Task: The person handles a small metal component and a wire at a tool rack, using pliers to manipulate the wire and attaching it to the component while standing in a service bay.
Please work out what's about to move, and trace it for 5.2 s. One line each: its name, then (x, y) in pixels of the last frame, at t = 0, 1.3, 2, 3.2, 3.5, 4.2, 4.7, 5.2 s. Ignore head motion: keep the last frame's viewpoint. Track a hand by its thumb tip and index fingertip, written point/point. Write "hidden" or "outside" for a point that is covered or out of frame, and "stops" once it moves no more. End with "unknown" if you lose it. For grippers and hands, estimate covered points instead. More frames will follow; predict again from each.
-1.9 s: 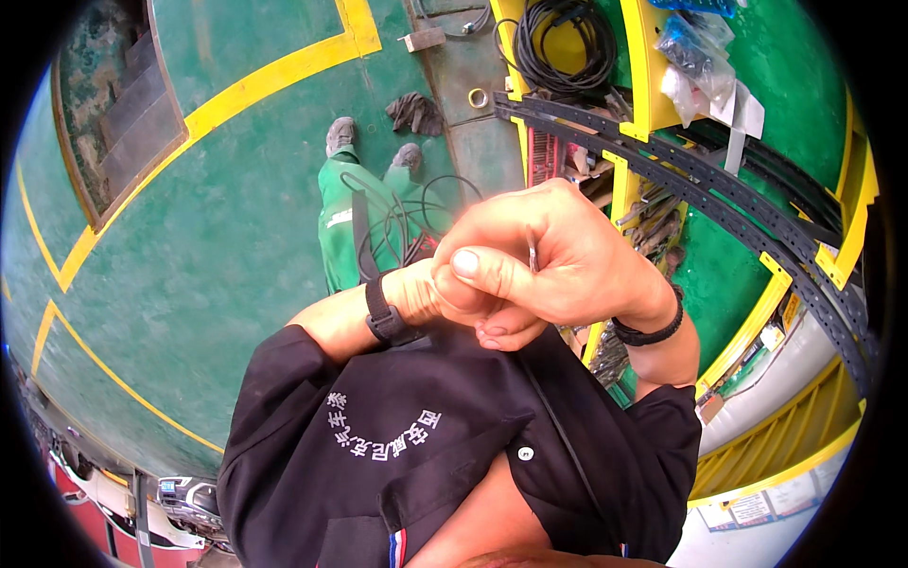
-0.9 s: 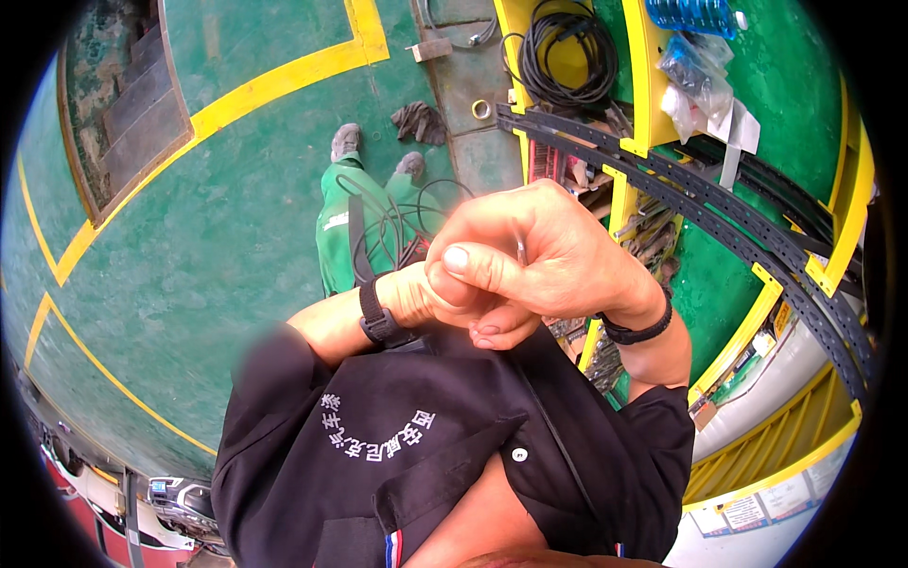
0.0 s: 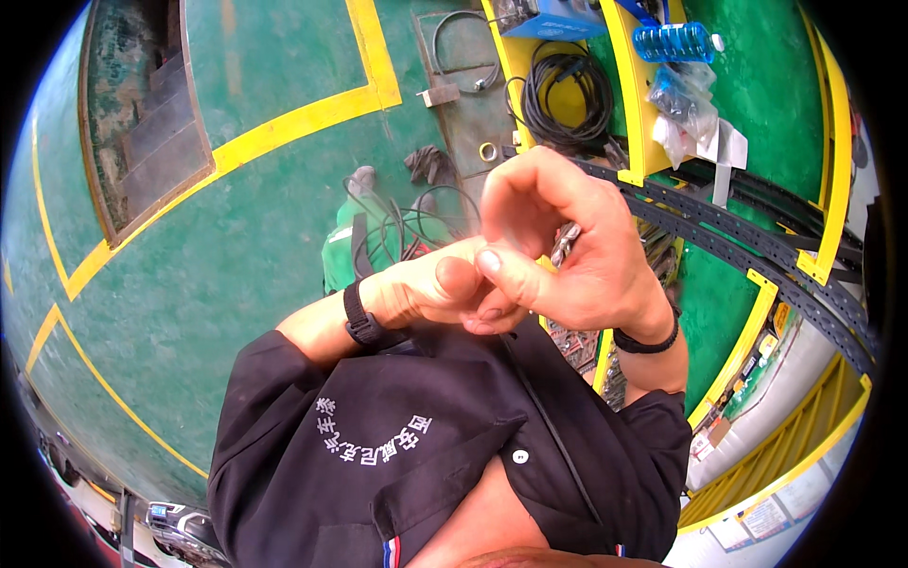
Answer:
flat metal tool with forked plier-like tip: (565, 244) (517, 336) (470, 328) (475, 316) (474, 318) (466, 315) stops
small metal component with thin wire: hidden (462, 321) (458, 315) (465, 309) (462, 310) (455, 305) (454, 304) (453, 295)
left hand: (451, 251)/(486, 309) (474, 319)/(464, 299) (433, 321)/(449, 295) (412, 308)/(464, 292) (409, 308)/(458, 294) (420, 313)/(453, 293) (430, 310)/(458, 292) (450, 288)/(454, 279)
right hand: (490, 261)/(496, 215) (494, 332)/(505, 312) (496, 317)/(516, 324) (486, 300)/(512, 305) (488, 302)/(511, 307) (483, 303)/(505, 305) stops

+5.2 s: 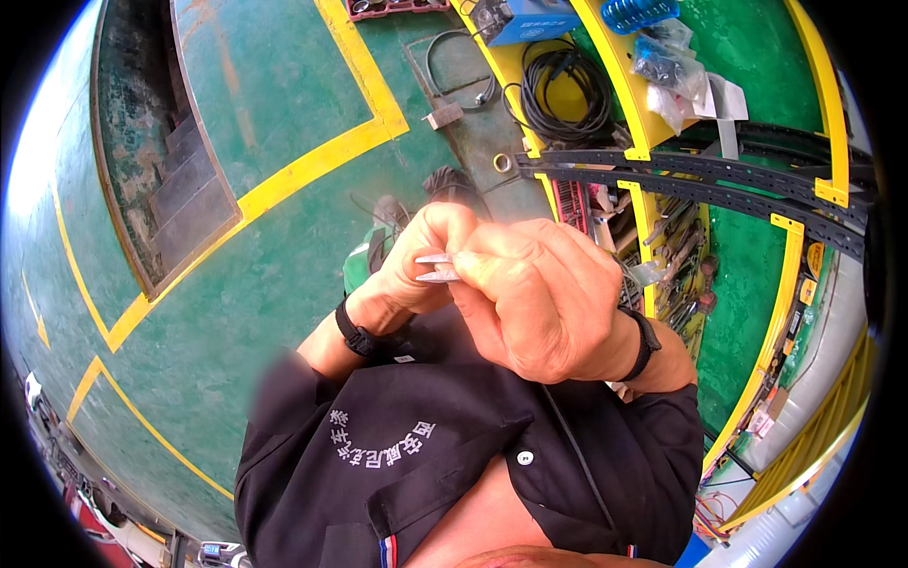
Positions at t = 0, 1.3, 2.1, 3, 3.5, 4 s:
flat metal tool with forked plier-like tip: (445, 268) (494, 258) (517, 286) (571, 291) (687, 239) (618, 290)
small metal component with thin wire: (443, 268) hidden hidden hidden hidden (593, 263)
left hand: (431, 256)/(447, 258) (416, 264)/(475, 277) (433, 288)/(528, 222) (539, 279)/(552, 249) (560, 277)/(540, 265) (600, 274)/(588, 253)
right hand: (454, 257)/(481, 253) (462, 253)/(475, 234) (486, 279)/(494, 259) (549, 273)/(568, 273) (668, 224)/(679, 236) (652, 303)/(645, 302)

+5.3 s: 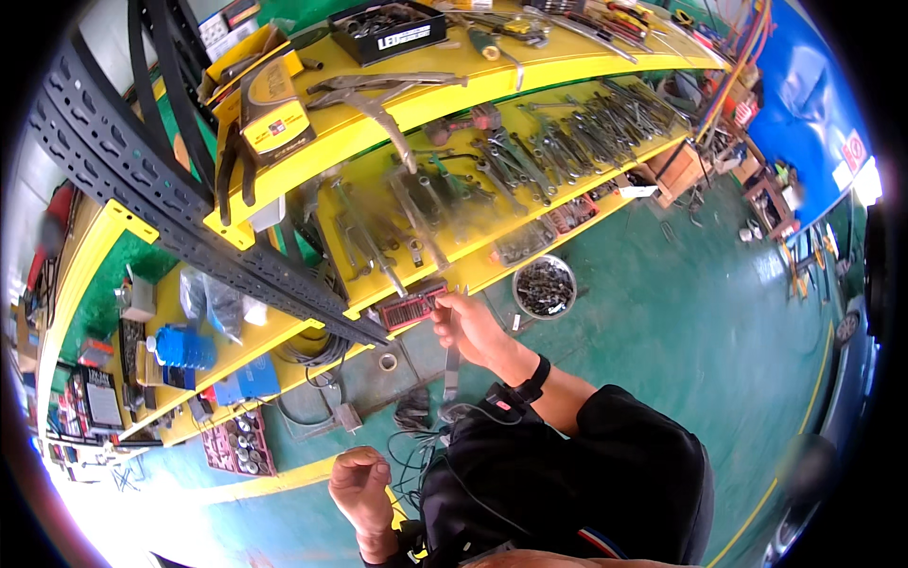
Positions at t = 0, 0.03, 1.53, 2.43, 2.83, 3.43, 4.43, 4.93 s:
flat metal tool with forked plier-like tip: (453, 355) (454, 354) (627, 192) (504, 255) (455, 327) (435, 354) (425, 362) (439, 352)
small metal component with thin wire: (366, 463) (367, 461) (547, 151) (501, 275) (486, 330) (468, 348) (451, 348) hidden
left hand: (388, 464)/(372, 457) (388, 463)/(373, 455) (554, 146)/(537, 140) (510, 265)/(545, 232) (538, 298)/(535, 277) (508, 313)/(505, 283) (472, 325)/(488, 282) (430, 395)/(494, 276)
right hand: (443, 295)/(442, 304) (446, 294)/(444, 303) (593, 154)/(599, 153) (507, 268)/(497, 253) (467, 331)/(447, 326) (443, 349)/(426, 349) (435, 349)/(420, 348) (443, 371)/(421, 356)

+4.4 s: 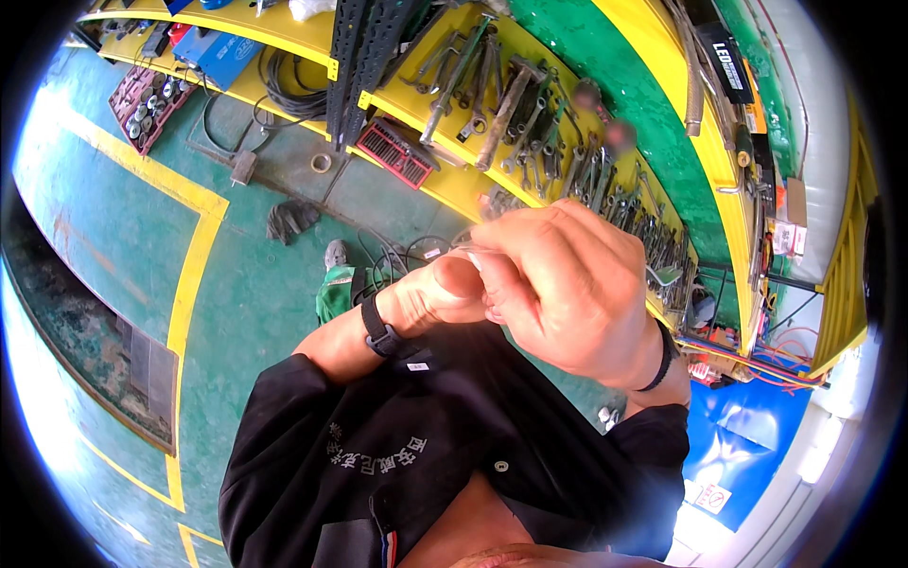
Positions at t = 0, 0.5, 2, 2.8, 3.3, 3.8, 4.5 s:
flat metal tool with forked plier-like tip: (471, 250) (507, 264) hidden hidden hidden hidden hidden
small metal component with thin wire: (465, 251) hidden hidden (443, 283) (400, 338) (353, 399) (298, 415)
left hand: (528, 268)/(558, 248) (420, 279)/(572, 254) (478, 271)/(511, 288) (449, 290)/(438, 280) (422, 291)/(439, 291) (340, 396)/(344, 404) (305, 402)/(289, 416)
right hand: (492, 249)/(495, 235) (475, 280)/(490, 244) (521, 255)/(540, 248) (561, 168)/(568, 162) (484, 217)/(476, 212) (357, 398)/(348, 374) (299, 419)/(294, 403)

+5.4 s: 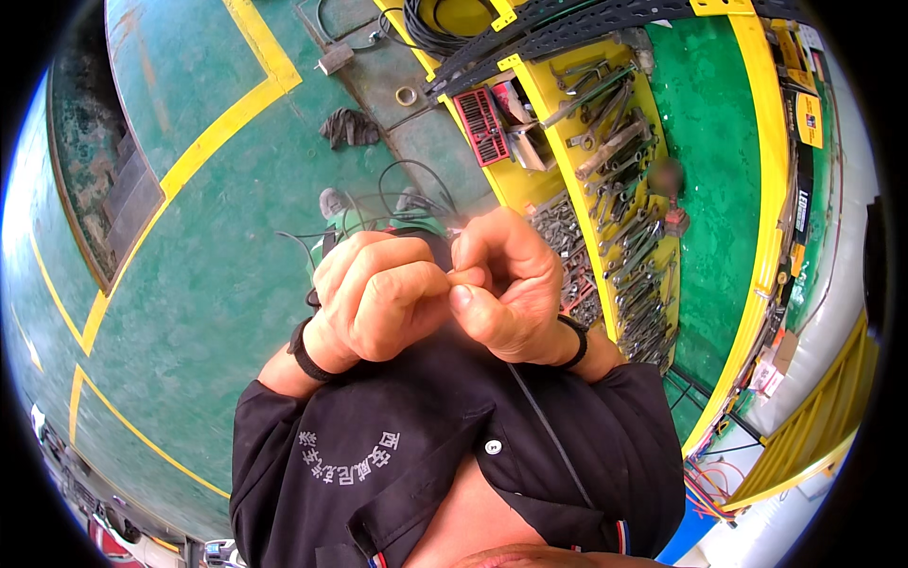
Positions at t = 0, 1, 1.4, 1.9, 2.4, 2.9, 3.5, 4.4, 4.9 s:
small metal component with thin wire: (453, 283) (467, 306) (463, 319) hidden hidden hidden hidden hidden hidden
left hand: (463, 261)/(431, 270) (459, 284)/(458, 281) (465, 294)/(453, 293) (458, 280)/(442, 287) (349, 285)/(402, 285) (421, 313)/(459, 263) (414, 292)/(460, 266) (437, 273)/(474, 250) (422, 272)/(463, 267)
right hand: (447, 291)/(469, 264) (446, 320)/(464, 287) (446, 333)/(468, 297) (421, 355)/(426, 297) (484, 284)/(499, 216) (425, 283)/(441, 262) (436, 274)/(447, 264) (454, 267)/(475, 265) (453, 280)/(493, 265)

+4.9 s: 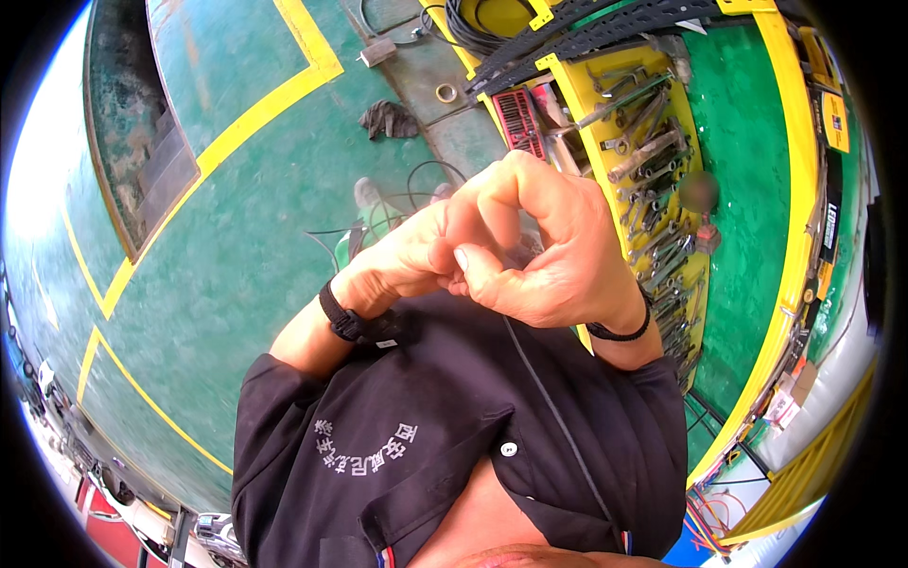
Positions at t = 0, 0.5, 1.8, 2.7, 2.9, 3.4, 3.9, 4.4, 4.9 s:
small metal component with thin wire: hidden hidden (547, 190) (608, 275) (593, 298) (609, 362) (630, 403) (655, 410) (673, 420)
left hand: (436, 240)/(482, 247) (458, 255)/(494, 228) (538, 199)/(534, 193) (608, 278)/(594, 272) (597, 302)/(589, 296) (608, 366)/(611, 360) (628, 407)/(630, 400) (657, 415)/(653, 406) (674, 422)/(673, 418)
right hand: (465, 247)/(505, 233) (460, 239)/(476, 232) (557, 219)/(572, 211) (610, 288)/(617, 301) (602, 328)/(601, 337) (640, 396)/(638, 403) (672, 431)/(674, 430) (706, 460)/(709, 460) (733, 427)/(740, 425)

